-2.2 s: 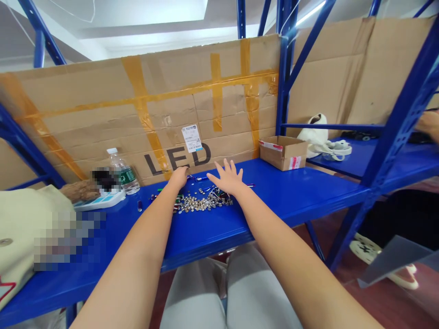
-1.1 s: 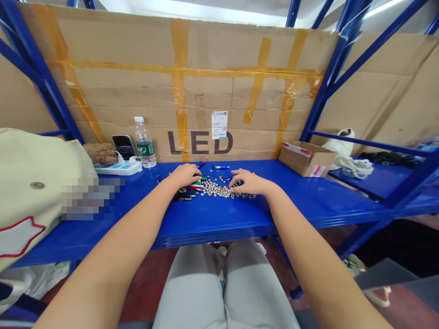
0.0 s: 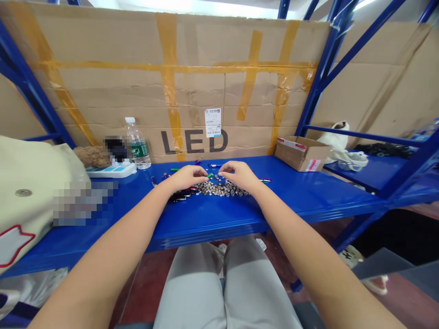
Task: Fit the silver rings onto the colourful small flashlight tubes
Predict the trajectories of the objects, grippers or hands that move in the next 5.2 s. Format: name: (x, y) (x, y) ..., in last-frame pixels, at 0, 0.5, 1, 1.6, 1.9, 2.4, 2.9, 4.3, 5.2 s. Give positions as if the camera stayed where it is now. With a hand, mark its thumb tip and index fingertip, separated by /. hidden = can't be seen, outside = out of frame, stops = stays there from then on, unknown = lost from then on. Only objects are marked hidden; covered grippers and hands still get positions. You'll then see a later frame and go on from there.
left hand: (209, 179)/(208, 177) (213, 178)/(215, 172) (208, 178)/(211, 175) (210, 180)/(212, 177) (209, 181)/(211, 177) (211, 182)/(212, 177) (206, 180)/(209, 177) (209, 181)/(210, 177) (207, 177)/(209, 174)
right hand: (220, 173)/(219, 173) (219, 172)/(215, 168) (224, 179)/(220, 180) (223, 183)/(219, 183) (223, 184)/(221, 183) (218, 176)/(216, 176) (224, 180)/(220, 179) (216, 176)/(213, 178) (214, 169)/(214, 171)

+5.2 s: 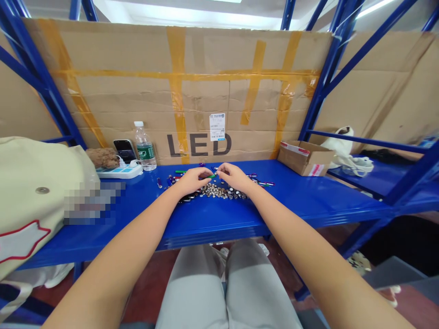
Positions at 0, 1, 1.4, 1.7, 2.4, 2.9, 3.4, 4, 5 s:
right hand: (218, 172)/(218, 173) (218, 175)/(222, 180) (218, 169)/(221, 180) (218, 168)/(222, 180) (219, 170)/(223, 178) (220, 171)/(225, 180) (270, 183)/(266, 183) (267, 179)/(268, 182) (215, 178)/(218, 176)

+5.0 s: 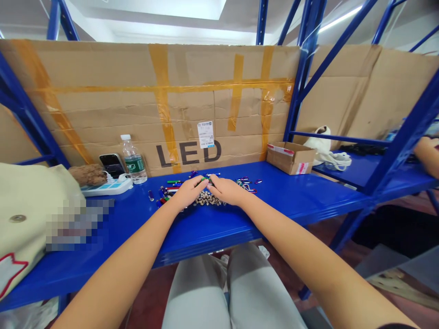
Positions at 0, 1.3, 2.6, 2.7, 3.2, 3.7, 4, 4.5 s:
purple flashlight tube: hidden hidden (189, 173) (189, 174) (205, 179) (205, 182) (201, 182) (200, 182)
left hand: (209, 181)/(203, 188) (204, 173)/(203, 178) (191, 176)/(191, 169) (193, 177)/(193, 171) (208, 185)/(206, 179) (208, 187)/(208, 183) (206, 186)/(206, 182) (205, 186)/(204, 182)
right hand: (207, 186)/(210, 184) (212, 179)/(215, 179) (218, 188)/(215, 190) (219, 189)/(215, 191) (211, 178)/(210, 178) (213, 181)/(209, 179) (214, 181)/(209, 179) (213, 189)/(210, 191)

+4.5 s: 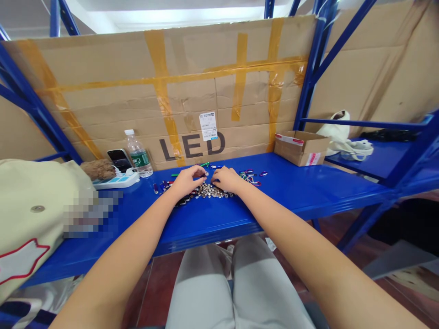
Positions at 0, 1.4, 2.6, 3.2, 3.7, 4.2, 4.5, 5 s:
right hand: (216, 181)/(212, 184) (221, 182)/(217, 183) (214, 179)/(212, 180) (217, 187)/(214, 188) (219, 186)/(217, 188) (218, 189)/(216, 190) (215, 181)/(215, 181) (221, 174)/(218, 175)

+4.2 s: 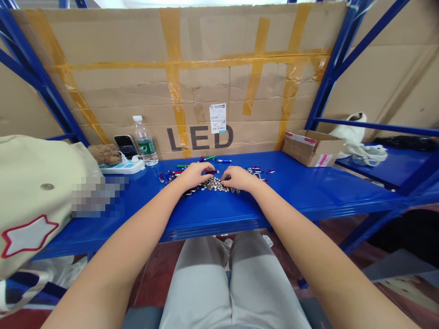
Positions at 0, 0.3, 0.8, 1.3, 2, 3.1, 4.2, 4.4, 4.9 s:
purple flashlight tube: (213, 172) (213, 172) (212, 170) (212, 172) (216, 171) (209, 161) (217, 173) stops
left hand: (212, 176)/(215, 172) (212, 177)/(215, 173) (213, 175)/(215, 171) (213, 177)/(215, 173) (217, 175)/(219, 171) (210, 165)/(214, 159) (218, 177)/(223, 173) stops
right hand: (224, 183)/(221, 184) (222, 174)/(221, 174) (228, 168)/(225, 168) (229, 172)/(227, 174) (224, 169)/(225, 171) (234, 185)/(232, 186) (227, 168)/(225, 168) (232, 172)/(230, 173) (223, 166)/(222, 167)

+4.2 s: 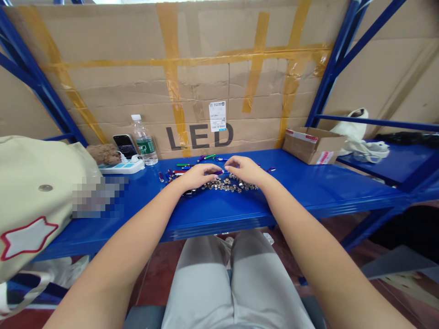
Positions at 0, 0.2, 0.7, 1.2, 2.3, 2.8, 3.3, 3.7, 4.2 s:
right hand: (227, 167)/(225, 167) (233, 171)/(230, 171) (224, 164)/(223, 166) (224, 163)/(223, 163) (228, 176)/(228, 175) (227, 175)/(228, 176) (219, 165)/(217, 165) (223, 163)/(223, 164) (227, 170)/(226, 172)

